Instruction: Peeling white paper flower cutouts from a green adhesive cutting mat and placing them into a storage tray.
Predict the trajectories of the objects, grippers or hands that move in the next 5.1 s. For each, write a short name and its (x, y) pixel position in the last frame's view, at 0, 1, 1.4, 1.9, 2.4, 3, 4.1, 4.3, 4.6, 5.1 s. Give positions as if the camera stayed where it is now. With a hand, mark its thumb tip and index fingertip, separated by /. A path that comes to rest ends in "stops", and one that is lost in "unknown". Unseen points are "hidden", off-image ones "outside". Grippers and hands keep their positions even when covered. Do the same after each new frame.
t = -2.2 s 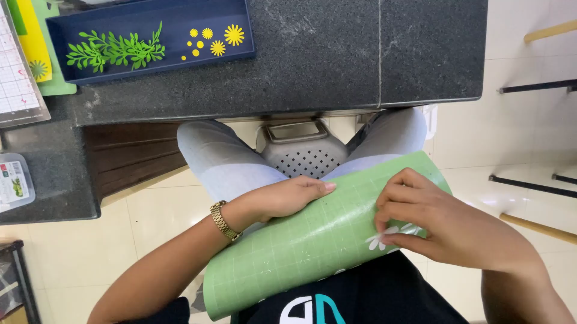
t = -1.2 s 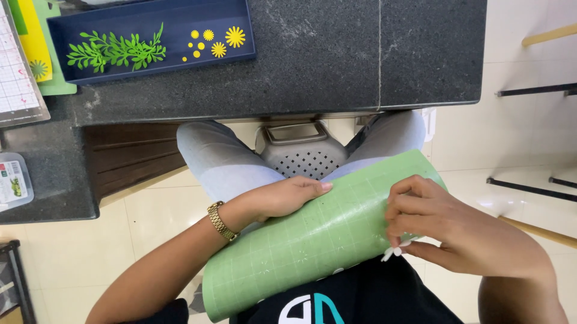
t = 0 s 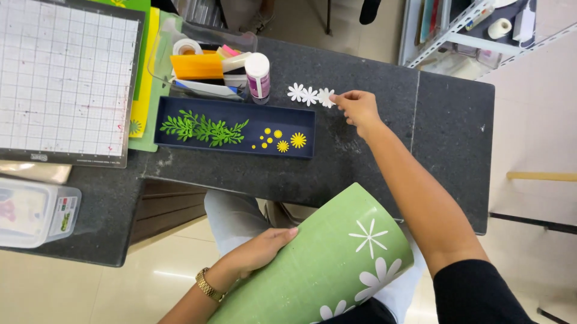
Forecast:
green cutting mat: (320, 270) (352, 265) (295, 296) outside outside outside outside stops
thin-petaled white paper flower: (369, 238) (402, 279) (371, 295) outside outside outside outside outside outside outside
left hand: (304, 229)/(312, 245) (380, 261)/(357, 241) (376, 272)/(341, 270) (356, 272)/(324, 291) (359, 270)/(329, 288) (358, 269)/(330, 286) (361, 268)/(336, 281) stops
right hand: (332, 98)/(337, 100) (411, 271)/(405, 246) (386, 287)/(388, 257) outside/(387, 323) (382, 323)/(385, 319) outside outside outside outside outside

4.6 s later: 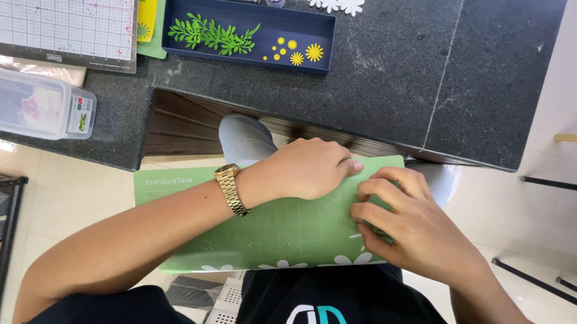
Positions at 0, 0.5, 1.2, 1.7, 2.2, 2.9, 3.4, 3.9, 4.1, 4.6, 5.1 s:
green cutting mat: (281, 223) (282, 223) (281, 223) (278, 219) (271, 231) (283, 231) (283, 232) (281, 233) (281, 234) (278, 230) (276, 227)
thin-petaled white paper flower: (362, 236) (368, 234) (372, 233) (370, 220) (346, 199) (354, 202) (355, 203) (357, 202) (358, 203) (358, 201) (356, 198)
large white paper flower: (217, 268) (218, 268) (217, 269) (217, 268) hidden hidden hidden hidden hidden hidden (247, 305)
left hand: (361, 161)/(336, 180) (361, 162)/(336, 181) (360, 160)/(334, 180) (360, 153)/(328, 174) (301, 147)/(285, 177) (310, 153)/(292, 180) (312, 152)/(295, 180) (312, 153)/(301, 180) (314, 153)/(305, 181) (314, 148)/(292, 173) (313, 143)/(293, 168)
right hand: (360, 220)/(356, 218) (363, 221)/(366, 226) (374, 229)/(379, 238) (382, 219)/(380, 216) (364, 192)/(368, 178) (368, 186)/(369, 183) (369, 189)/(369, 186) (369, 190)/(370, 184) (371, 190)/(373, 190) (372, 189)/(379, 201) (370, 203)/(371, 192)

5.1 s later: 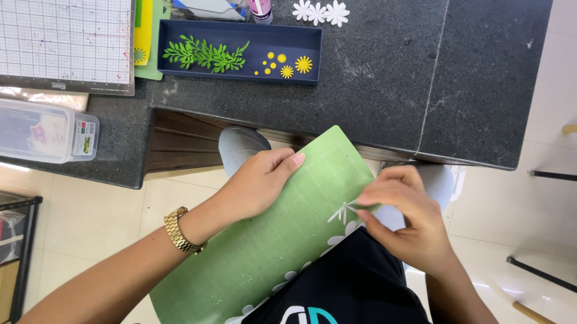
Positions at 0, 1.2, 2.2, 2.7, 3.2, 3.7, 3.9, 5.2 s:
green cutting mat: (269, 238) (268, 240) (266, 237) (257, 227) (193, 201) (179, 205) (182, 202) (431, 142)
thin-petaled white paper flower: (345, 207) (351, 215) (356, 230) (389, 211) (358, 56) (341, 15) stops
large white paper flower: (242, 317) (240, 315) (237, 312) (228, 294) (177, 258) (167, 254) (163, 252) (347, 166)
left hand: (301, 155)/(283, 180) (312, 156)/(289, 178) (308, 150)/(285, 172) (285, 134)/(264, 154) (148, 129)/(140, 156) (112, 161)/(121, 183) (147, 135)/(148, 153) (299, 127)/(347, 123)
right hand: (359, 211)/(358, 201) (355, 211)/(360, 216) (359, 221)/(363, 225) (389, 214)/(386, 212) (357, 52)/(357, 58) (359, 19)/(359, 18) (383, 33)/(381, 36) (507, 182)/(512, 154)

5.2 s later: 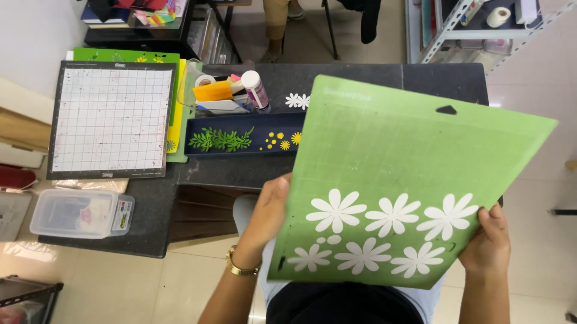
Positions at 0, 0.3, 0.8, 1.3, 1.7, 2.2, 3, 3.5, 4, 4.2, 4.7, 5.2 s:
green cutting mat: (397, 184) (398, 188) (395, 186) (451, 201) (460, 209) (452, 208) (456, 209) (443, 206) (450, 205) (443, 203) stops
large white paper flower: (335, 212) (355, 212) (365, 208) (403, 241) (412, 242) (409, 243) (408, 244) (406, 241) (398, 239) (394, 239) (395, 242) (395, 244)
left hand: (284, 181)/(323, 176) (328, 181)/(309, 205) (336, 172)/(316, 196) (379, 203)/(354, 225) (389, 207)/(366, 229) (389, 212)/(367, 234) (390, 213)/(370, 236) (386, 209)/(366, 233) (390, 210)/(372, 234) (389, 211)/(377, 233) stops
right hand: (480, 213)/(478, 189) (482, 219)/(501, 209) (463, 222)/(462, 225) (417, 232)/(424, 228) (412, 233)/(425, 227) (407, 235)/(424, 229) (420, 236)/(425, 234) (428, 253)/(427, 254) (396, 232)/(401, 230) (392, 230)/(400, 229) (392, 235)/(400, 230) (408, 244)/(406, 244)

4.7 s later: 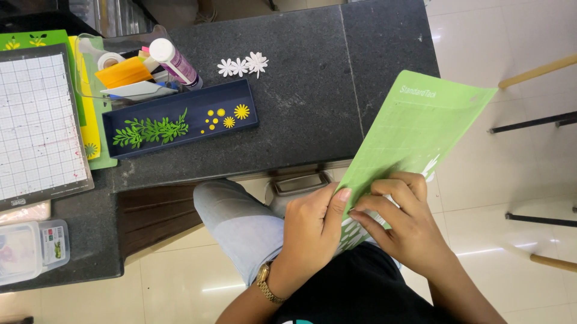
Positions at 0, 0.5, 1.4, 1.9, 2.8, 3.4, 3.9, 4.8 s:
green cutting mat: (397, 171) (397, 169) (377, 170) (373, 177) (372, 181) (379, 179) (371, 171) (396, 169)
large white paper flower: (355, 222) (357, 222) (352, 207) (364, 212) (368, 214) (366, 213) (360, 207) (361, 213)
left hand: (344, 191)/(337, 214) (341, 191)/(334, 211) (312, 183)/(309, 178) (310, 198)/(325, 206) (306, 205)/(304, 225) (316, 196)/(310, 220) (300, 186)/(302, 203) (333, 187)/(321, 215)
right hand: (353, 212)/(360, 206) (370, 219)/(368, 219) (374, 190)/(378, 184) (373, 197)/(384, 191) (377, 201)/(388, 194) (384, 199)/(391, 197) (385, 215)/(385, 218) (362, 220)/(370, 208)

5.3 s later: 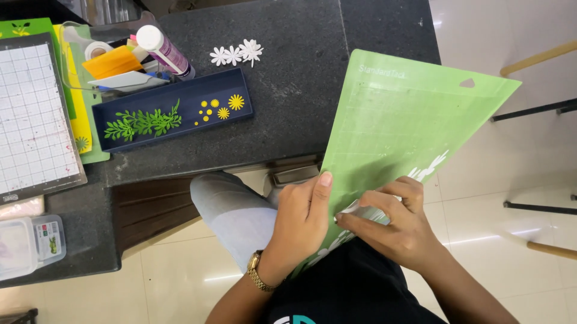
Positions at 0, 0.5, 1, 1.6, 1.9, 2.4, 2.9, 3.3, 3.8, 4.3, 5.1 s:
green cutting mat: (392, 157) (388, 157) (388, 156) (382, 154) (383, 155) (390, 154) (377, 155) (380, 155) (383, 152) (383, 151) (275, 178)
large white paper flower: (350, 212) hidden hidden (353, 205) (358, 205) (362, 207) (357, 203) (361, 208) (365, 212) (371, 218) outside
left hand: (325, 177)/(314, 211) (327, 177)/(319, 210) (327, 179)/(323, 209) (325, 176)/(311, 207) (326, 176)/(314, 210) (327, 176)/(314, 208) (320, 168)/(316, 211) (322, 167)/(318, 211) (322, 166)/(315, 211) (319, 165)/(311, 205) (198, 213)/(208, 217)
right hand: (341, 213)/(342, 219) (340, 204)/(347, 219) (343, 203)/(342, 215) (368, 211)/(373, 190) (359, 200)/(363, 195) (367, 201)/(366, 201) (356, 198)/(356, 193) (362, 195)/(358, 198) (366, 209)/(360, 204) (375, 215)/(371, 219) outside

